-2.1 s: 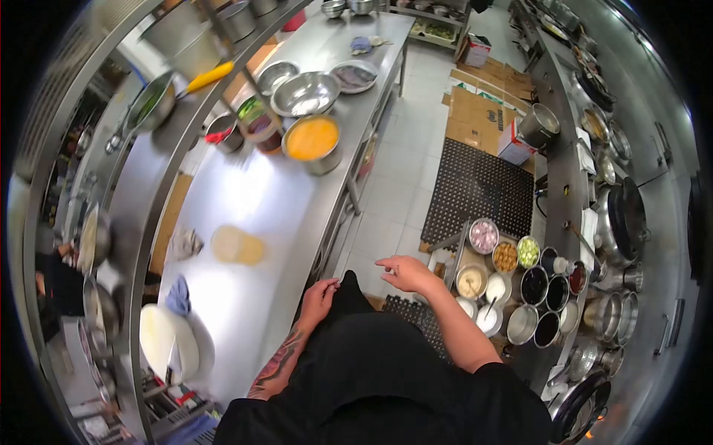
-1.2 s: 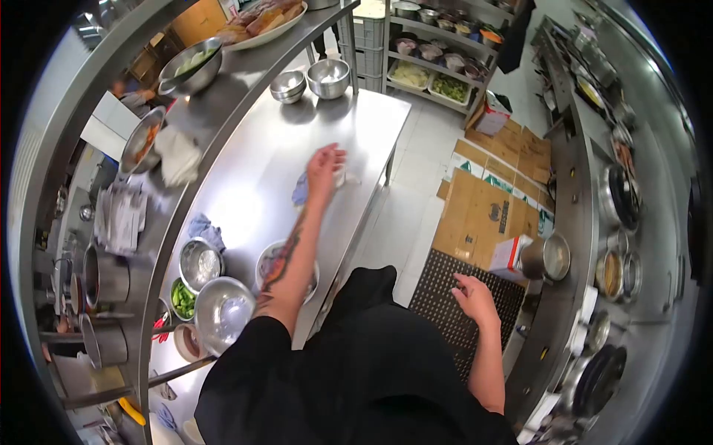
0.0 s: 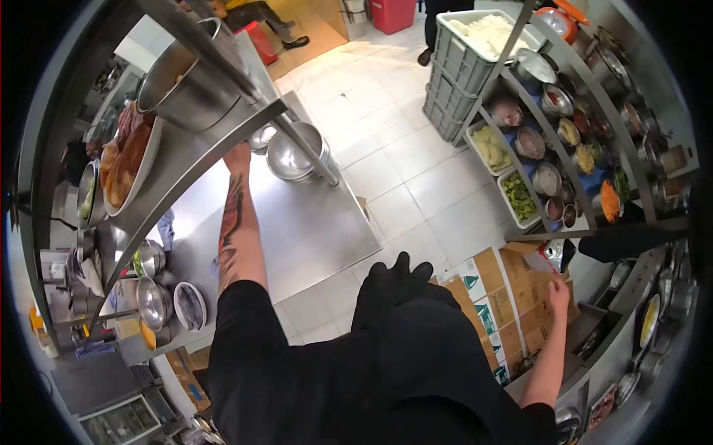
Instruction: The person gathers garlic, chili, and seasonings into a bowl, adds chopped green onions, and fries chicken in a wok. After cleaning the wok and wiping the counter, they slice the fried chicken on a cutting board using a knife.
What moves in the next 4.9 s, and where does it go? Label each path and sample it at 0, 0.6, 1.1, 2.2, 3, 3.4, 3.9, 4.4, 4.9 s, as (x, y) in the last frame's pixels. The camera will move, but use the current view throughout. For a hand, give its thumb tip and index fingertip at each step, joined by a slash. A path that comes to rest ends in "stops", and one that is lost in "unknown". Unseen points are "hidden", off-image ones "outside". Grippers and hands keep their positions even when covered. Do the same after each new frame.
small steel mixing bowl: (258, 136) (294, 242) (470, 179) (543, 137) (545, 138) (545, 138) (539, 120) (548, 116) (548, 116)
small metal spoon: hidden hidden hidden (566, 140) (571, 139) (572, 136) (563, 122) (554, 110) (561, 107)
left hand: (242, 138)/(238, 136) (289, 257)/(291, 257) (458, 186)/(455, 185) (537, 126)/(533, 131) (540, 123)/(534, 129) (538, 122)/(534, 129) (531, 105)/(529, 112) (545, 93)/(536, 97) (543, 95)/(539, 99)
right hand: (550, 281)/(550, 278) (498, 289)/(498, 285) (569, 138)/(571, 136) (573, 145)/(572, 149) (575, 146)/(574, 149) (579, 148)/(577, 148) (575, 113)/(575, 112) (564, 119)/(566, 112) (566, 112)/(565, 112)

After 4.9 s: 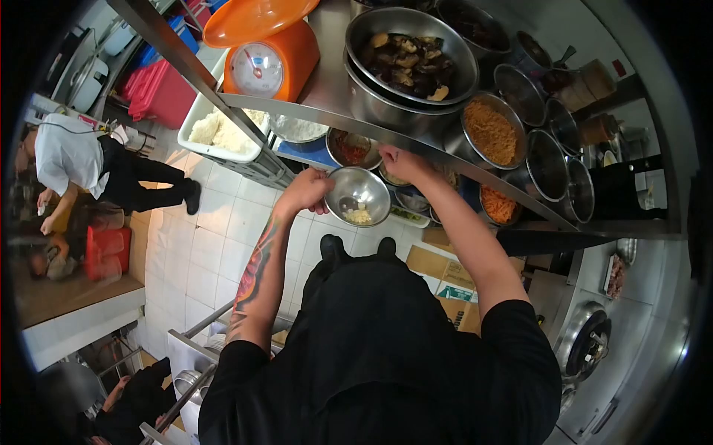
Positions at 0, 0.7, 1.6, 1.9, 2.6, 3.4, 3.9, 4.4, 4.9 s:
small steel mixing bowl: (356, 197) (353, 198) (345, 195) (344, 195) (347, 205) (370, 210) (314, 201) (308, 158) (336, 138)
small metal spoon: (369, 146) (366, 160) (370, 155) (365, 160) (386, 207) hidden hidden hidden hidden
left hand: (331, 182)/(330, 191) (328, 186)/(327, 196) (322, 186)/(322, 197) (320, 184)/(320, 195) (320, 204)/(318, 213) (343, 210)/(343, 219) (289, 212)/(294, 223) (284, 170)/(293, 181) (315, 144)/(321, 157)
right hand: (380, 150)/(379, 144) (382, 158)/(382, 155) (384, 151)/(383, 147) (378, 163)/(377, 160) (402, 212)/(400, 205) (400, 121)/(406, 117) (394, 106)/(401, 105) (408, 108)/(414, 107) (403, 122)/(410, 121)

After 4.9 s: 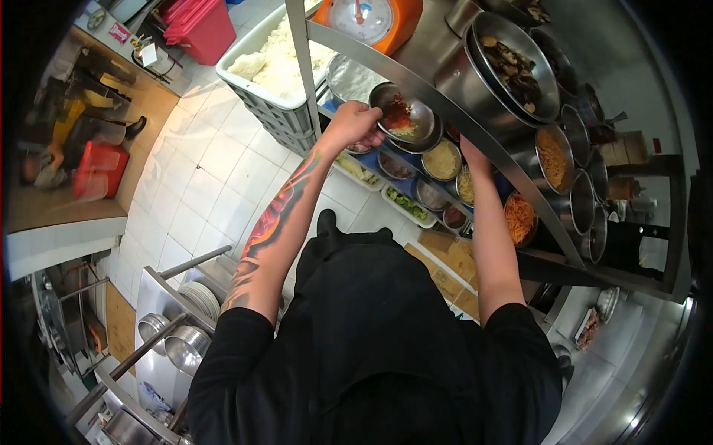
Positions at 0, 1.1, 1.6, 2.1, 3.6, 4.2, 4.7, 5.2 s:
small steel mixing bowl: (401, 112) (398, 121) (419, 128) (414, 161) (460, 205) (497, 205) (509, 207) (511, 209)
metal seasoning spoon: hidden hidden hidden hidden hidden (558, 170) (577, 176) (600, 197)
left hand: (378, 111)/(379, 125) (374, 120)/(376, 134) (391, 121)/(392, 133) (386, 151)/(377, 162) (430, 183)/(427, 194) (473, 170)/(460, 185) (492, 168)/(476, 183) (493, 173)/(478, 187)
right hand: (461, 121)/(467, 123) (473, 120)/(477, 120) (472, 160)/(471, 155) (454, 183)/(456, 178) (612, 162)/(608, 151) (573, 170)/(569, 169) (599, 189)/(589, 188) (609, 232)/(612, 218)

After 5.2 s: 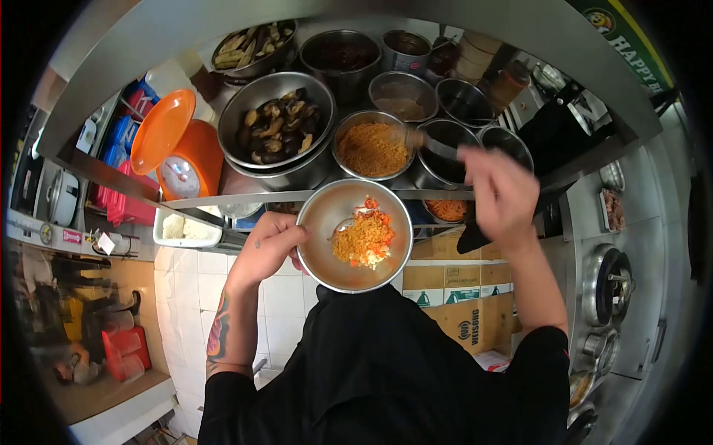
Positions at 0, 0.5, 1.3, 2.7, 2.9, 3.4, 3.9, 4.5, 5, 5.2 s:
small steel mixing bowl: (354, 236) (350, 238) (357, 237) (357, 244) (358, 243) (348, 257) (329, 265) (309, 317) (297, 395) outside
metal seasoning spoon: (433, 145) (413, 99) (433, 120) (408, 206) (410, 196) hidden hidden hidden hidden hidden
left hand: (309, 228)/(308, 246) (304, 231)/(307, 246) (309, 230)/(311, 247) (312, 238)/(310, 256) (312, 238)/(312, 256) (307, 273)/(319, 276) (342, 285)/(349, 281) (320, 308)/(319, 302) (308, 384)/(309, 379) (304, 440)/(304, 435)
right hand: (479, 164)/(466, 150) (424, 88)/(420, 87) (479, 108)/(467, 112) (464, 192)/(451, 191) (461, 186)/(450, 187) (482, 80)/(479, 81) (498, 162)/(493, 166) (243, 177)/(245, 177) (225, 313)/(221, 314) (213, 374)/(212, 376)

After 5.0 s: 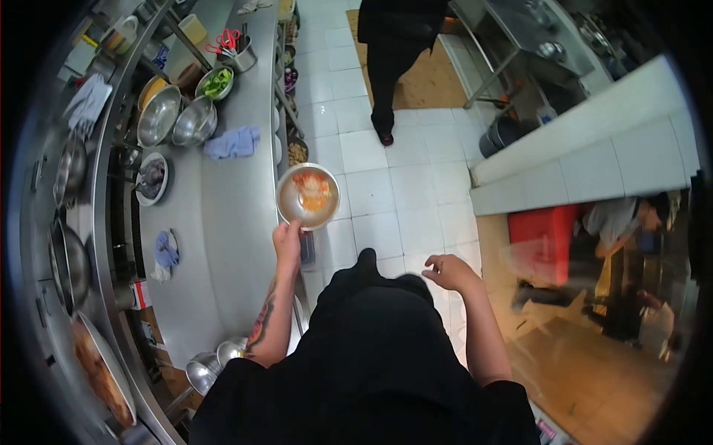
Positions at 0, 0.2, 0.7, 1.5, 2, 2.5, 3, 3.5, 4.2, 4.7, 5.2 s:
small steel mixing bowl: (308, 197) (291, 117) (309, 102) (300, 41) (295, 40) (293, 40) (295, 39) (303, 35) (223, 13) stops
left hand: (298, 218)/(299, 224) (281, 138)/(284, 145) (306, 119)/(310, 121) (299, 48)/(301, 48) (295, 46)/(297, 48) (292, 48)/(294, 49) (294, 45)/(297, 47) (302, 41)/(306, 43) (223, 19)/(226, 19) outside outside
right hand: (425, 271)/(430, 264) (421, 179)/(422, 175) (313, 46)/(312, 46) (282, 20)/(284, 18) (269, 38)/(266, 39) (268, 39)/(265, 38) (290, 29)/(288, 31) (288, 18)/(286, 18) outside outside outside

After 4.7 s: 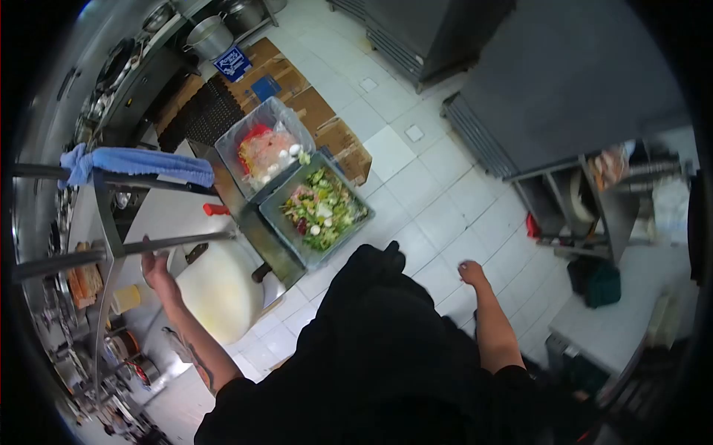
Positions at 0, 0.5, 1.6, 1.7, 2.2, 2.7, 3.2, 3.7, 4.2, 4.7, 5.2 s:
left hand: (158, 252)/(148, 237) (160, 254)/(161, 256) (144, 114)/(145, 117) (126, 108)/(127, 110) (144, 139)/(146, 138) (104, 158)/(108, 157) (98, 156)/(101, 158) (95, 127)/(98, 127) (106, 139)/(109, 140) (103, 135)/(107, 135) (100, 109)/(104, 109)
right hand: (460, 263)/(460, 263) (485, 137)/(484, 138) (149, 74)/(152, 74) (139, 80)/(141, 81) (152, 82)/(153, 82) (149, 77)/(148, 79) (109, 78)/(111, 79) (115, 46)/(115, 42) (111, 54)/(112, 54) (105, 60)/(107, 61) (105, 62)/(106, 63)

